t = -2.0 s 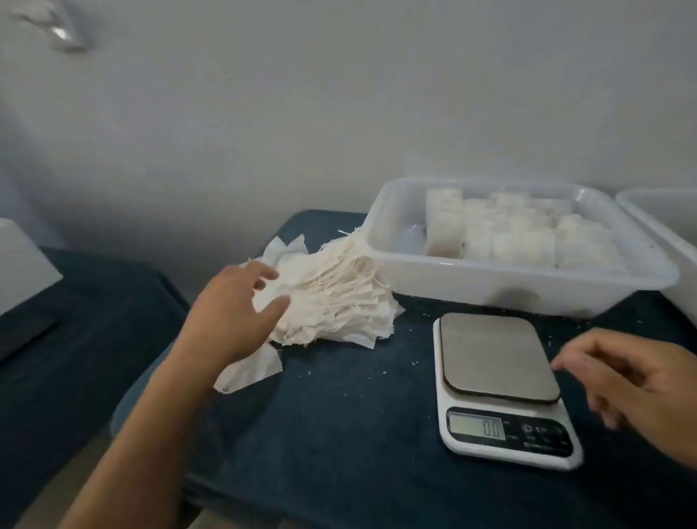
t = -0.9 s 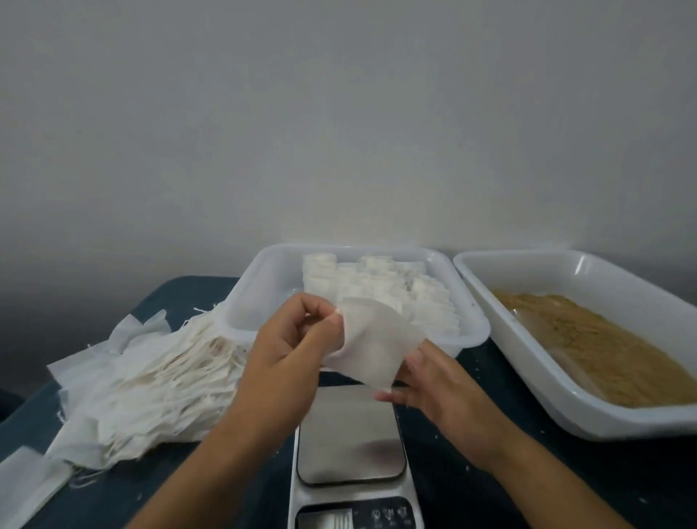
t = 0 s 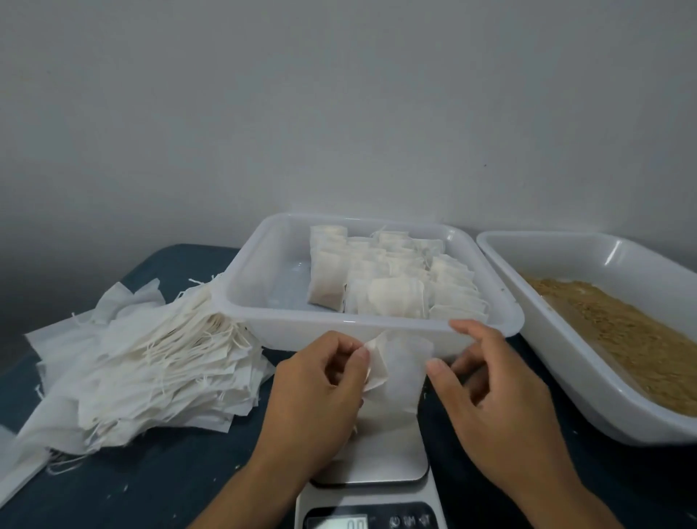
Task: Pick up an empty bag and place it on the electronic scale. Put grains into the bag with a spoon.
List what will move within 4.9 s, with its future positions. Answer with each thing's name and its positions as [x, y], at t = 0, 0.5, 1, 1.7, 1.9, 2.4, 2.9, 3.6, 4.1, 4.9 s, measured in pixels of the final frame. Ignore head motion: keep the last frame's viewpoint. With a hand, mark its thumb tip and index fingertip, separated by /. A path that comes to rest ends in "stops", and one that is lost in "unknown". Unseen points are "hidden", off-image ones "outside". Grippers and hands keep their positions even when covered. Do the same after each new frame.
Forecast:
white drawstring bag: [392, 374] [389, 390] [390, 430] [398, 408] [398, 410] [460, 406] [492, 394] [492, 407] [499, 412] [519, 408]
clear plastic scoop: [594, 344] [594, 344] [594, 344] [594, 344] [594, 344] [594, 344] [594, 344] [594, 344] [595, 334] [605, 333]
left hand: [360, 348]/[368, 358] [381, 353]/[382, 366] [420, 434]/[431, 385] [420, 426]/[441, 407] [424, 435]/[445, 417] [481, 445]/[500, 434] [510, 451]/[526, 436] [528, 442]/[510, 419] [540, 443]/[513, 409] [563, 441]/[534, 407]
right hand: [429, 363]/[442, 329] [404, 389]/[411, 393] [419, 387]/[423, 380] [419, 422]/[411, 396] [426, 401]/[405, 386] [501, 404]/[490, 388] [519, 391]/[503, 348] [620, 326]/[632, 316] [594, 335]/[627, 361] [600, 330]/[619, 347]

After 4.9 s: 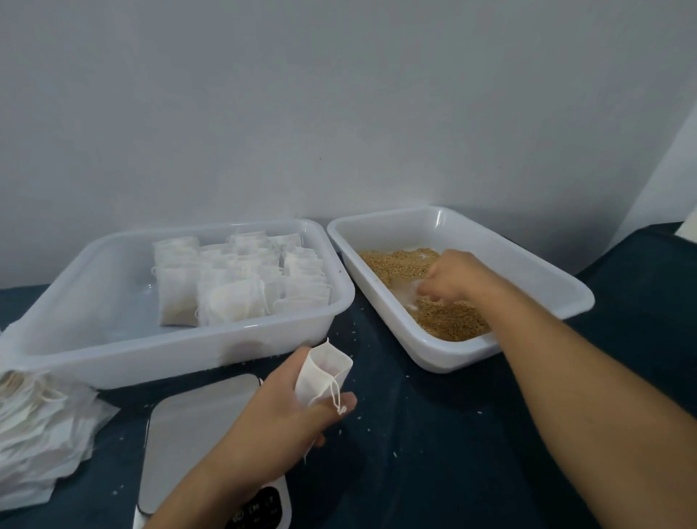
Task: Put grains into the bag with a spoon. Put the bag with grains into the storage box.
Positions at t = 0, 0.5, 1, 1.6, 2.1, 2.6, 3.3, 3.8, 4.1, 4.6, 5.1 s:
white drawstring bag: [321, 378] [308, 374] [282, 367] [236, 362] [244, 373] [249, 375] [243, 366] [218, 374] [216, 404] [245, 344] [279, 307]
clear plastic scoop: [407, 292] [383, 259] [378, 234] [268, 350] [222, 375] [188, 383] [76, 397] [230, 307] [163, 281] [191, 219] [311, 225]
left hand: [352, 394]/[340, 372] [336, 392]/[329, 365] [308, 381]/[302, 360] [258, 367]/[243, 354] [267, 383]/[254, 370] [271, 386]/[256, 372] [267, 376]/[258, 353] [251, 374]/[259, 346] [245, 386]/[269, 366] [258, 371]/[264, 340] [277, 331]/[267, 308]
right hand: [416, 289]/[432, 298] [393, 266]/[401, 277] [408, 246]/[409, 263] [386, 338]/[360, 314] [350, 336]/[325, 314] [332, 341]/[297, 303] [297, 311]/[266, 281] [336, 336]/[345, 320] [230, 362]/[241, 343] [248, 304]/[274, 305] [329, 266]/[341, 274]

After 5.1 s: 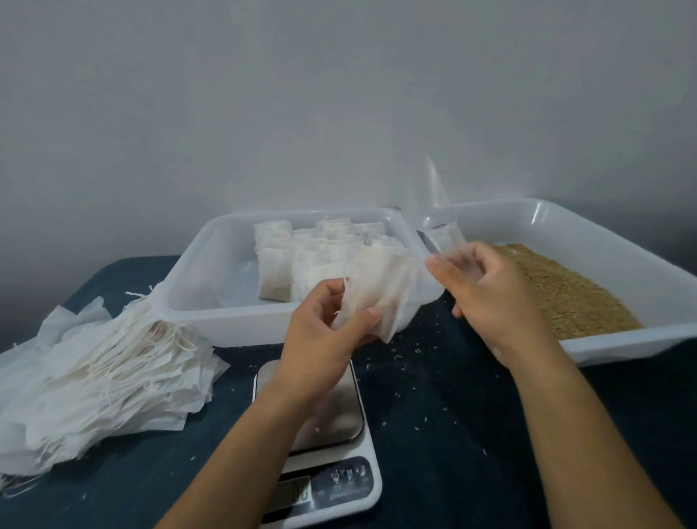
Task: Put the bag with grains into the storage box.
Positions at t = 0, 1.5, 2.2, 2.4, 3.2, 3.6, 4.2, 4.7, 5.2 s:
white drawstring bag: [379, 290] [490, 263] [492, 264] [489, 266] [435, 292] [384, 295] [325, 361] [326, 337] [385, 287]
clear plastic scoop: [429, 209] [518, 192] [516, 194] [517, 190] [439, 169] [428, 178] [344, 237] [363, 217] [469, 152]
left hand: [377, 312]/[365, 290] [472, 258]/[492, 242] [474, 257]/[498, 242] [474, 261]/[494, 245] [447, 321]/[442, 302] [391, 314]/[389, 292] [304, 353]/[302, 352] [329, 373]/[312, 317] [381, 315]/[377, 302]
right hand: [430, 254]/[440, 263] [512, 263]/[527, 262] [511, 266]/[525, 263] [512, 260]/[528, 262] [456, 249]/[485, 250] [405, 276]/[425, 274] [348, 328]/[362, 328] [348, 310]/[359, 309] [441, 246]/[456, 246]

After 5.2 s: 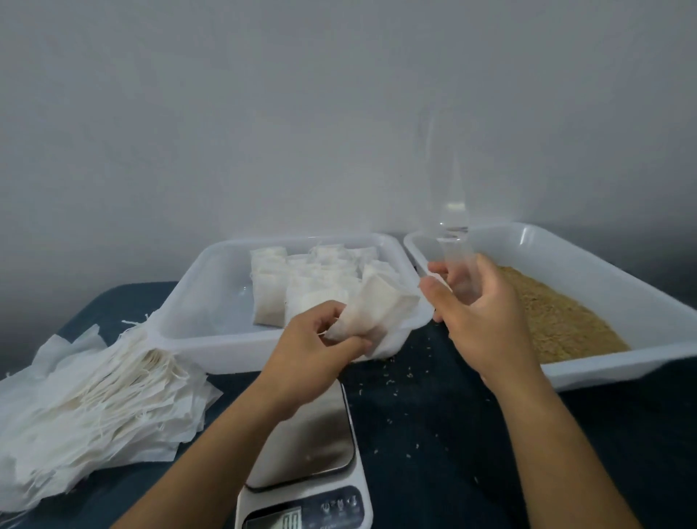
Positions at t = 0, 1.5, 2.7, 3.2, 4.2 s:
white drawstring bag: [374, 313] [478, 283] [459, 295] [346, 322] [302, 410]
clear plastic scoop: [446, 188] [534, 204] [509, 194] [416, 205] [306, 305]
left hand: [370, 341]/[366, 329] [459, 288]/[464, 275] [450, 314]/[446, 295] [364, 353]/[360, 326] [279, 409]/[281, 402]
right hand: [425, 274]/[438, 274] [506, 278]/[517, 282] [485, 274]/[507, 281] [394, 288]/[404, 284] [320, 380]/[342, 389]

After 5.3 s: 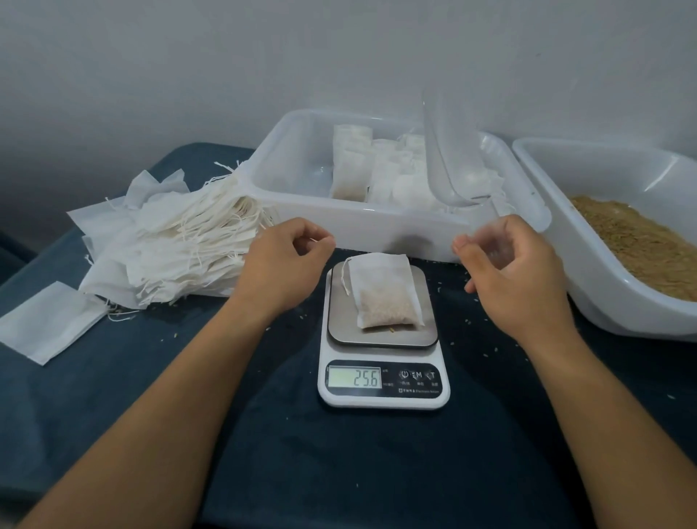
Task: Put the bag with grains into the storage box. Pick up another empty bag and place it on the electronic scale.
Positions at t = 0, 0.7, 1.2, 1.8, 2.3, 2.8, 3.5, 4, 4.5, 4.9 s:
white drawstring bag: [383, 292] [385, 293] [388, 150] [348, 188] [347, 199] [348, 198] hidden hidden hidden hidden
white drawstring bag: [50, 321] [50, 321] [50, 321] [50, 321] [50, 321] [50, 321] [50, 321] [127, 291] [229, 253] [337, 212]
clear plastic scoop: [457, 164] [462, 152] [520, 124] [516, 129] [520, 130] hidden hidden hidden hidden hidden
left hand: [328, 237]/[329, 243] [374, 258]/[367, 248] [396, 103]/[395, 104] [339, 163]/[348, 164] [347, 163]/[350, 171] unknown
right hand: [459, 235]/[473, 249] [467, 234]/[478, 244] [508, 212]/[510, 230] [507, 214]/[513, 232] [511, 210]/[520, 211] unknown

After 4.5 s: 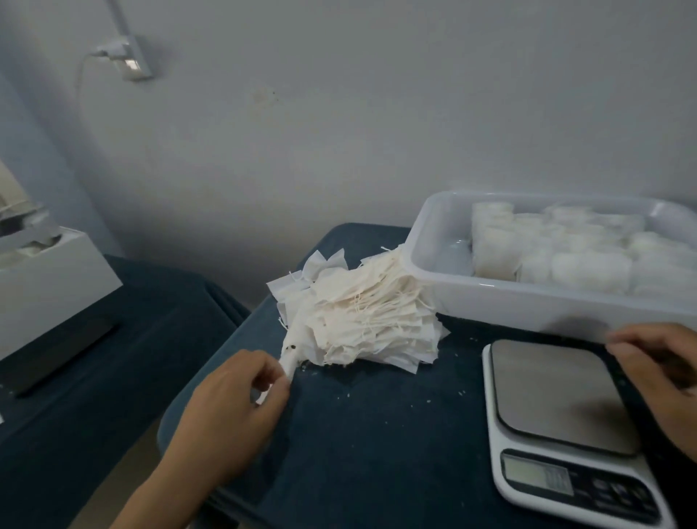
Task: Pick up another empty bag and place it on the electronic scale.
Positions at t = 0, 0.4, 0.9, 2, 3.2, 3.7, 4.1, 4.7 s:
white drawstring bag: [418, 329] [528, 305] [605, 343] [604, 366] [591, 357] [583, 358] [592, 369] [634, 373]

